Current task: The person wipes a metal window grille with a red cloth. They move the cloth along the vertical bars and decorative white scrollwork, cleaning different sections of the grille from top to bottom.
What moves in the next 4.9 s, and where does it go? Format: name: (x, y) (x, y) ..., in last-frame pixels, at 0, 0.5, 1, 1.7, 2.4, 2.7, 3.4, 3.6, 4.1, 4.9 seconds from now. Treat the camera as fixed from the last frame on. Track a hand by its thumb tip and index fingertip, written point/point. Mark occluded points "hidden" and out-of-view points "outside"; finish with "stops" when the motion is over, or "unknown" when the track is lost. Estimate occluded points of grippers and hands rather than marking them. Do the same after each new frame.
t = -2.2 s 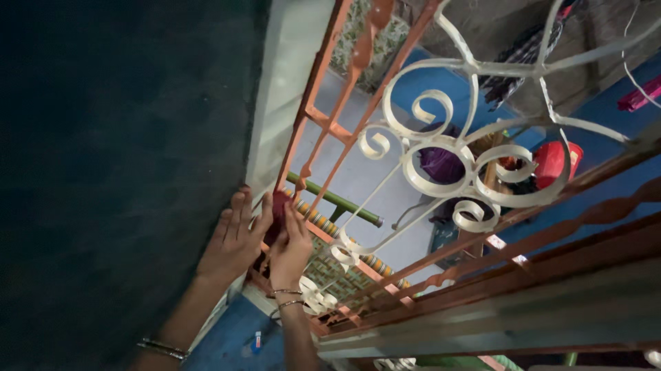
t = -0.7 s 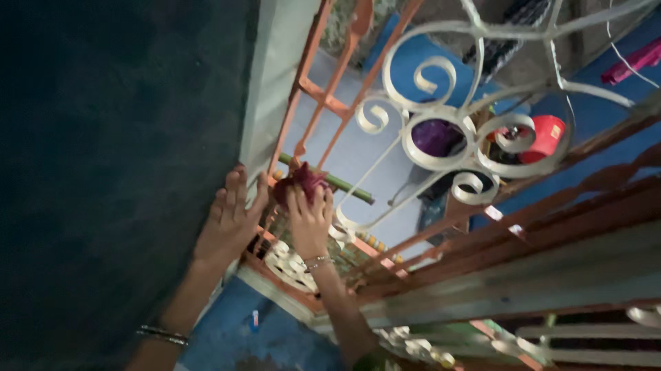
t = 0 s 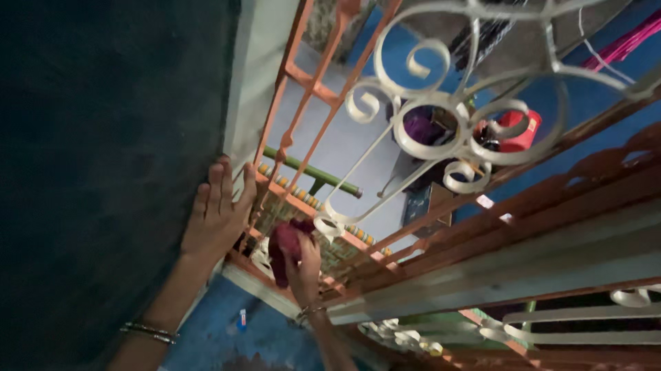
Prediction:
dark red cloth: (286, 247) (273, 216) (273, 209) (254, 245) (253, 231) (258, 219) (260, 206) (259, 203) (240, 252) (246, 182)
left hand: (243, 192)/(246, 164) (251, 182)/(251, 151) (252, 173)/(253, 138) (298, 182)/(258, 132) (300, 153)/(273, 110) (305, 133)/(276, 84) (305, 99)/(270, 54) (307, 98)/(273, 48) (233, 234)/(225, 222) (247, 185)/(253, 164)
right hand: (285, 247)/(292, 231) (271, 214)/(288, 209) (264, 210)/(278, 200) (247, 245)/(262, 225) (240, 238)/(261, 219) (237, 225)/(255, 206) (255, 223)/(273, 206) (247, 203)/(268, 187) (260, 233)/(245, 210) (306, 190)/(286, 173)

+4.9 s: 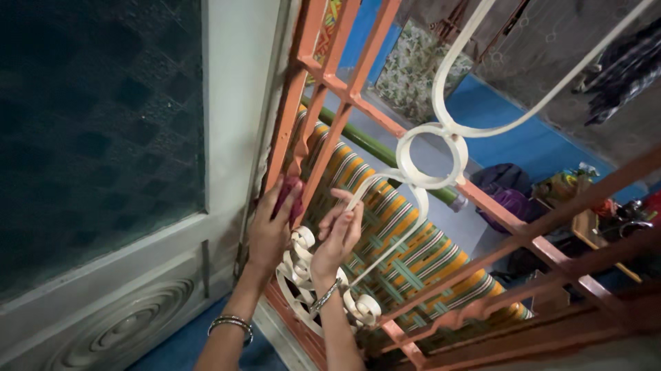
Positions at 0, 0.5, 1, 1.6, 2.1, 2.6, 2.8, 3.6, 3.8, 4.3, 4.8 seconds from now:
dark red cloth: (289, 198) (301, 169) (315, 119) (302, 165) (267, 158) (277, 165) (261, 184) (285, 204) (301, 215) (288, 205) (283, 224)
left hand: (291, 202)/(300, 177) (301, 180)/(307, 151) (318, 143)/(307, 102) (298, 186)/(309, 151) (268, 193)/(275, 158) (276, 196)/(278, 172) (270, 218)/(274, 193) (284, 214)/(277, 192) (297, 222)/(294, 200) (273, 230)/(275, 198) (271, 234)/(276, 204)
right hand: (356, 213)/(336, 193) (359, 210)/(338, 210) stops

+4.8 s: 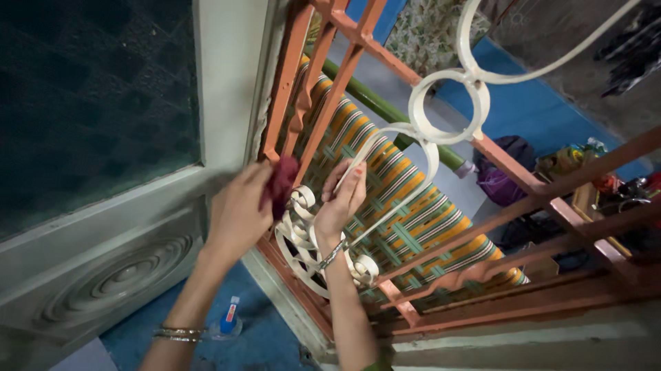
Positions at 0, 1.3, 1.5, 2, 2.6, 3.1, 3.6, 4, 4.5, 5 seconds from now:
dark red cloth: (281, 182) (303, 177) (313, 146) (304, 203) (318, 204) (316, 205) (318, 211) (324, 217) (330, 228) (327, 235)
left hand: (268, 192)/(274, 161) (301, 185)/(296, 156) (310, 159)/(296, 126) (290, 219)/(306, 186) (303, 213)/(323, 182) (314, 216)/(321, 188) (314, 218)/(319, 192) (319, 233)/(326, 201) (318, 234)/(327, 207) (318, 243)/(328, 217)
right hand: (363, 169)/(339, 171) (359, 171)/(338, 169) (335, 190)/(345, 168) (316, 251)/(332, 207) (307, 247)/(330, 207) (290, 259)/(332, 208) (294, 254)/(330, 211) (315, 251)/(337, 218) (318, 240)/(339, 223) (319, 252)/(341, 228)

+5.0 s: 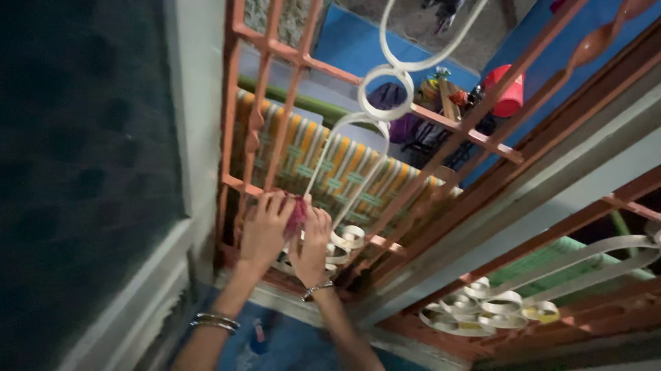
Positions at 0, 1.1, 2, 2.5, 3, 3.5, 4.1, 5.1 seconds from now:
dark red cloth: (296, 214) hidden (334, 257) (351, 243) (368, 230) (396, 210) (413, 167) (445, 178)
left hand: (292, 225)/(292, 199) (331, 166)/(335, 147) (330, 197)/(327, 170) (320, 216)/(322, 182) (321, 217)/(325, 185) (317, 221)/(328, 203) (317, 219)/(328, 200) (418, 149)/(408, 92)
right hand: (297, 231)/(308, 201) (294, 235)/(309, 212) (328, 271)/(341, 250) (341, 240)/(368, 232) (356, 213)/(356, 216) (379, 198)/(379, 204) (395, 166)/(410, 157) (432, 164)/(466, 150)

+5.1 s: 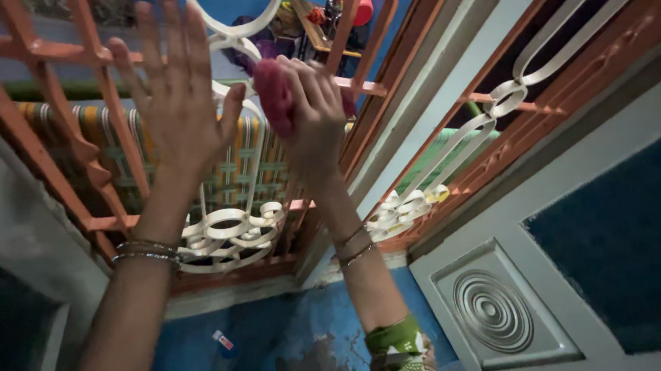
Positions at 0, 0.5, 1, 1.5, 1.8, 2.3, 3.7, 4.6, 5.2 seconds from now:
dark red cloth: (279, 95) outside (314, 122) (292, 212) (289, 215) (339, 145) (264, 240) (211, 217) (203, 226)
left hand: (239, 77)/(189, 14) (236, 95)/(194, 32) (241, 123)/(213, 76) (239, 142)/(238, 113) (232, 148)/(251, 123) (236, 152)/(252, 124) (227, 163)/(244, 140) (174, 189)/(148, 156) (148, 198)/(127, 176)
right hand: (258, 87)/(282, 56) (349, 17)/outside (306, 140)/(319, 102) (285, 223)/(295, 190) (285, 227)/(292, 193) (328, 153)/(351, 126) (266, 256)/(270, 231) (220, 227)/(218, 194) (209, 242)/(208, 206)

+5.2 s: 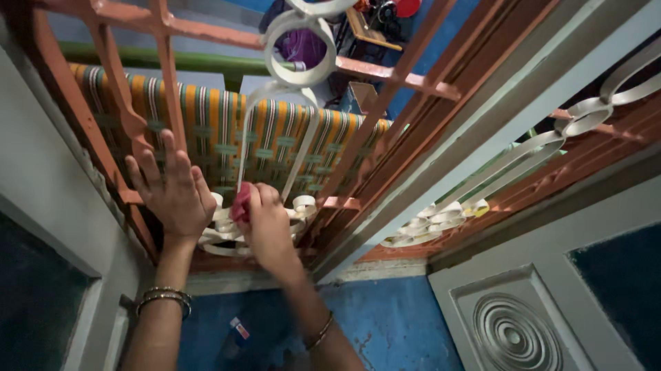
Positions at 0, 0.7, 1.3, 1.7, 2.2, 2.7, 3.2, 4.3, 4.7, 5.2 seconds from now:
dark red cloth: (243, 203) (241, 237) (242, 237) (255, 243) (256, 238) (307, 255) (263, 250) (312, 231) (313, 242) (304, 251)
left hand: (195, 170)/(179, 149) (193, 175)/(180, 154) (192, 175)/(177, 154) (192, 174)/(177, 153) (195, 170)/(181, 149) (192, 174)/(179, 152) (189, 175)/(175, 153) (185, 177)/(171, 157) (189, 183)/(180, 160) (206, 170)/(182, 146)
right hand: (246, 219)/(249, 185) (250, 238)/(250, 214) (245, 247)/(250, 222) (258, 248)/(253, 220) (260, 242)/(255, 212) (305, 269)/(308, 239) (271, 257)/(274, 234) (305, 239)/(325, 221) (314, 242)/(326, 224) (305, 249)/(317, 228)

